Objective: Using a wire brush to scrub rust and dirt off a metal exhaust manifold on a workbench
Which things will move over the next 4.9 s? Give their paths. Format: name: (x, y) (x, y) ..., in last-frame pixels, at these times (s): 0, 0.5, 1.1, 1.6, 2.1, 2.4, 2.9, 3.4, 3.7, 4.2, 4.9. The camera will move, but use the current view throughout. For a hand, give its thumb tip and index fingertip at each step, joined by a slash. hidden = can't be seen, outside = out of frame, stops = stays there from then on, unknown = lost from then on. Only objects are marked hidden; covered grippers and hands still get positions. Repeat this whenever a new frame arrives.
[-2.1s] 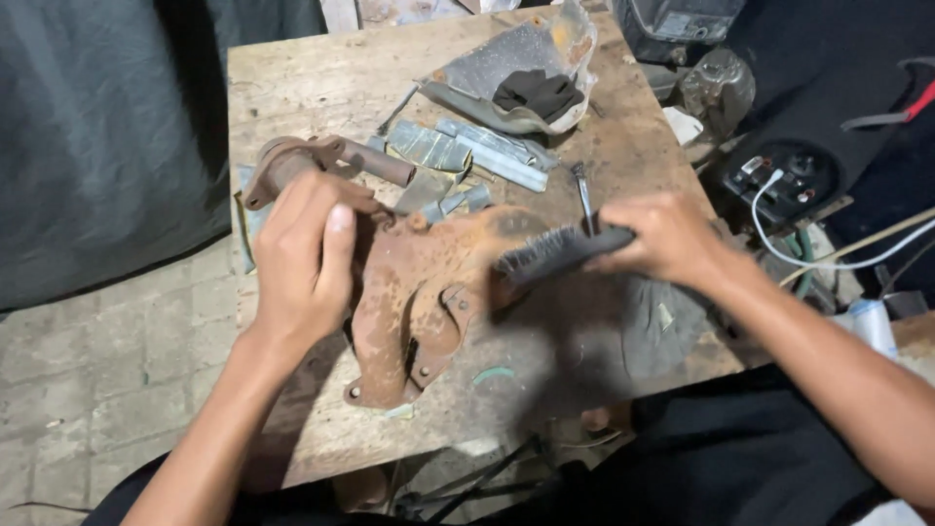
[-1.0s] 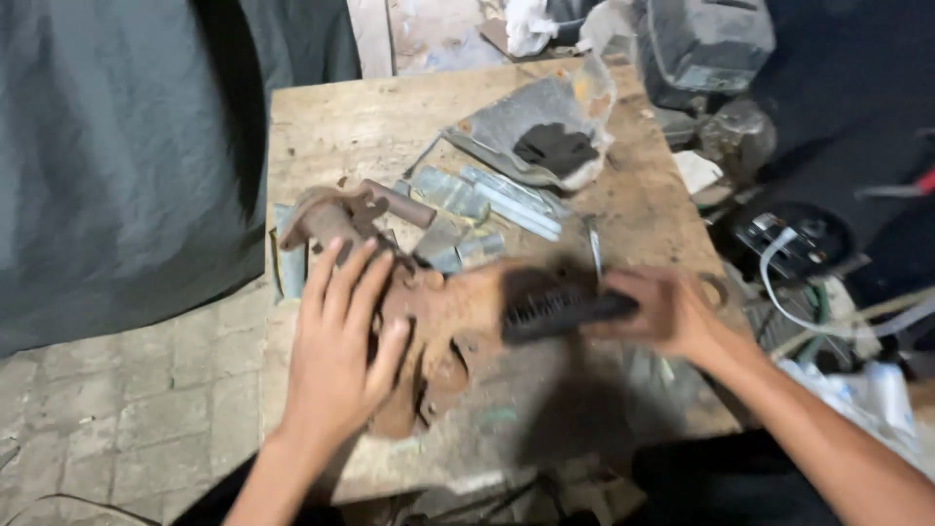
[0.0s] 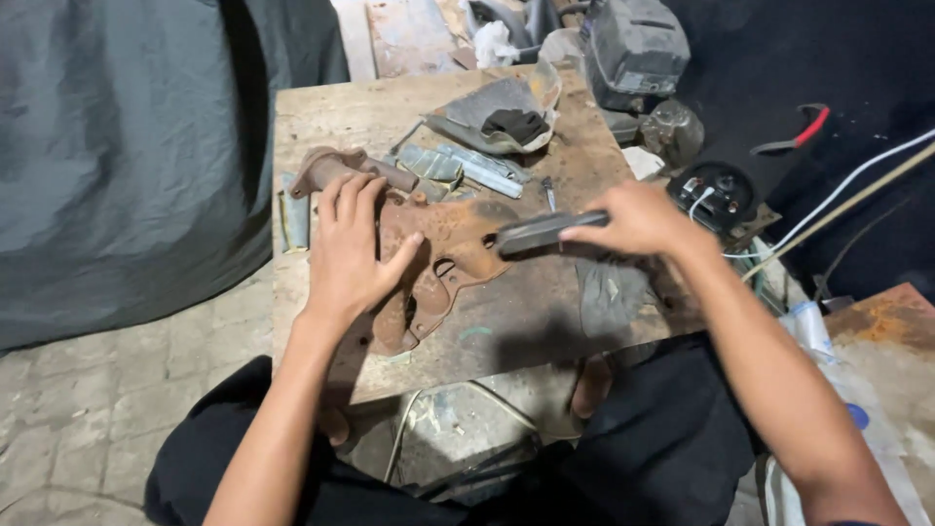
black wire brush: (551, 231) (554, 235) (507, 250) (518, 242) (533, 237) (507, 250) (481, 260) (514, 236) (546, 236) (505, 250) (533, 241)
left hand: (423, 239)/(382, 181) (407, 231)/(387, 186) (408, 235)/(390, 192) (404, 231)/(391, 194) (400, 230)/(389, 192) (400, 233)/(390, 194) stops
right hand: (570, 243)/(595, 238) (572, 247)/(594, 243) (522, 262)/(548, 251) (532, 257)/(550, 243) (553, 248)/(575, 238) (520, 263)/(547, 252) (498, 269)/(525, 255) (534, 248)/(566, 242) (561, 253)/(591, 245) (520, 262)/(545, 253) (550, 251)/(574, 238)

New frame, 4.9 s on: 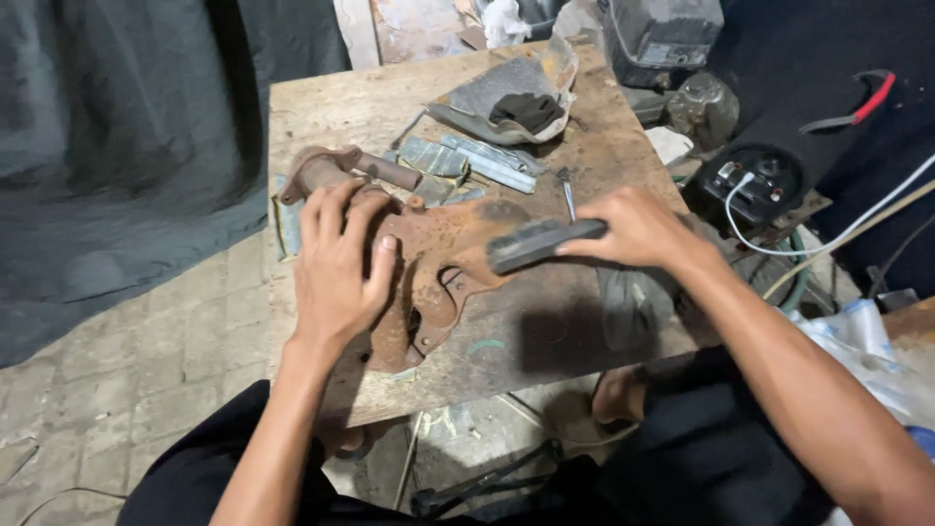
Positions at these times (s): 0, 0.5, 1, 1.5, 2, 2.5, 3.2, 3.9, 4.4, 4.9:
black wire brush: (544, 243) (512, 248) (482, 265) (486, 265) (484, 263) (497, 255) (473, 271) (520, 245) (491, 255) (484, 258)
right hand: (563, 254)/(589, 239) (530, 260)/(544, 234) (498, 276)/(514, 255) (503, 276)/(530, 256) (499, 275)/(520, 258) (516, 267)/(548, 253) (491, 285)/(511, 263) (540, 256)/(561, 226) (514, 268)/(540, 238) (504, 268)/(528, 240)

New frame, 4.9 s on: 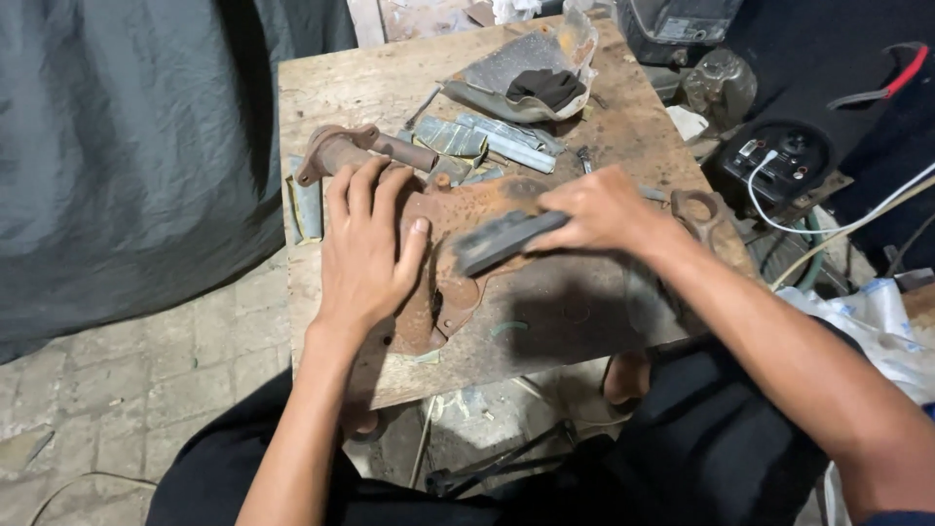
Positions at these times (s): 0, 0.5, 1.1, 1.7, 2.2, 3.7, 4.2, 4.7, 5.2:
black wire brush: (507, 240) (505, 240) (529, 225) (560, 205) (558, 209) (535, 228) (549, 218) (556, 212) (563, 210)
right hand: (528, 250)/(552, 221) (524, 256)/(554, 219) (547, 238)/(577, 208) (583, 228)/(601, 200) (577, 222)/(594, 190) (545, 254)/(581, 214) (561, 239)/(597, 193) (573, 232)/(607, 190) (587, 233)/(616, 196)

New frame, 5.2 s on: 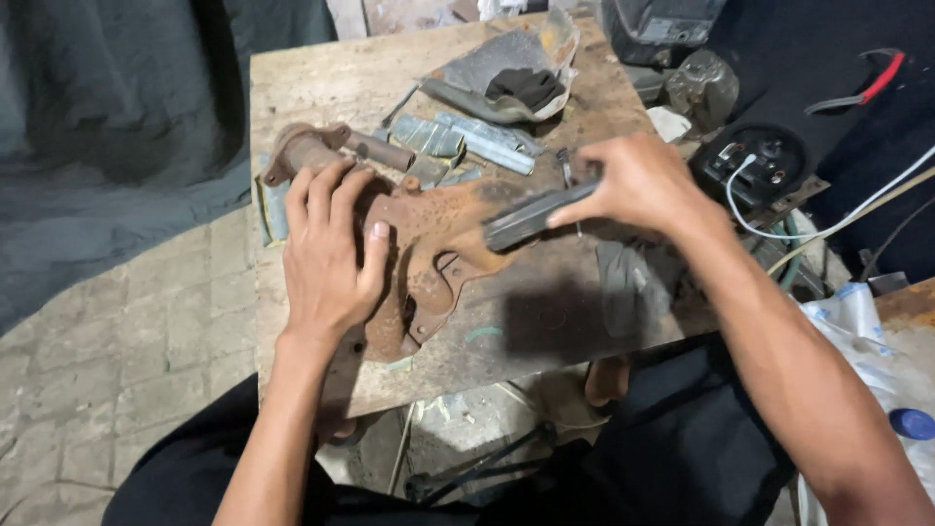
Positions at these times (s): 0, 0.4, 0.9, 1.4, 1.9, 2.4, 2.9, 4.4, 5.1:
black wire brush: (539, 213) (493, 239) (502, 237) (495, 238) (512, 233) (525, 220) (541, 208) (533, 194) (474, 209)
right hand: (562, 238)/(593, 200) (502, 260)/(537, 214) (509, 259)/(544, 218) (505, 261)/(543, 221) (519, 259)/(558, 226) (544, 249)/(585, 212) (557, 230)/(593, 194) (557, 215)/(585, 189) (499, 225)/(525, 209)

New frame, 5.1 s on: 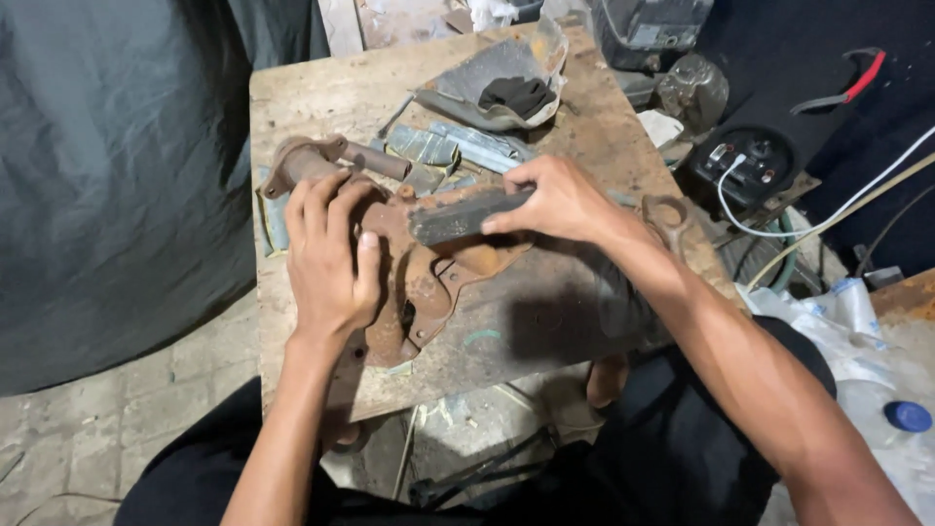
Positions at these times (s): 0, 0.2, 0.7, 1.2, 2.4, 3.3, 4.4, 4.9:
black wire brush: (467, 215) (522, 192) (526, 193) (510, 200) (504, 209) (482, 241) (476, 219) (500, 208)
right hand: (492, 229)/(517, 213) (546, 208)/(572, 197) (540, 204)/(567, 193) (523, 227)/(551, 213) (522, 229)/(550, 219) (503, 240)/(541, 225) (499, 232)/(520, 213) (519, 224)/(542, 211)

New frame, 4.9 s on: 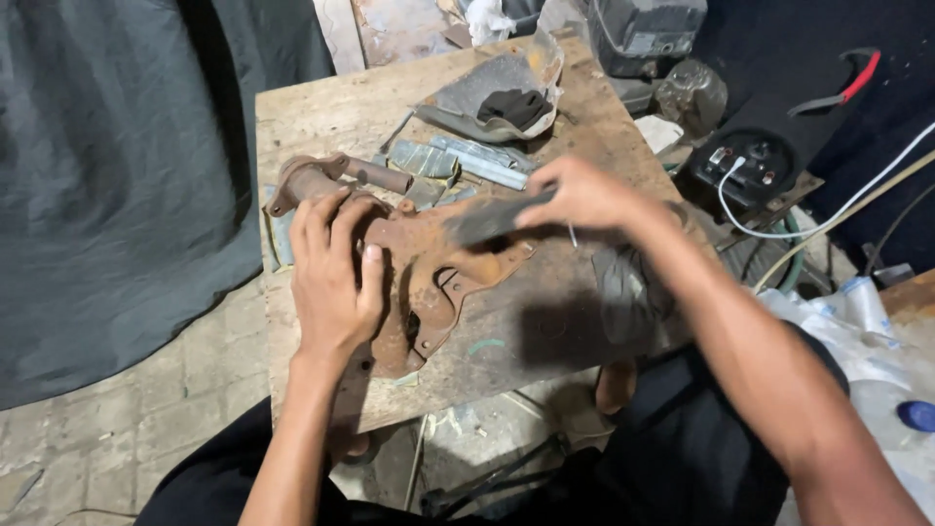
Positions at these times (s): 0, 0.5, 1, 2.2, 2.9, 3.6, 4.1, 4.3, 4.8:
black wire brush: (500, 218) (517, 208) (521, 208) (456, 233) (522, 196) (471, 222) (464, 237) (523, 209) (517, 229)
right hand: (519, 233)/(541, 220) (543, 220)/(563, 209) (547, 222)/(569, 209) (482, 238)/(504, 223) (548, 198)/(571, 207) (500, 230)/(522, 226) (491, 247)/(509, 229) (551, 225)/(568, 216) (541, 231)/(567, 218)

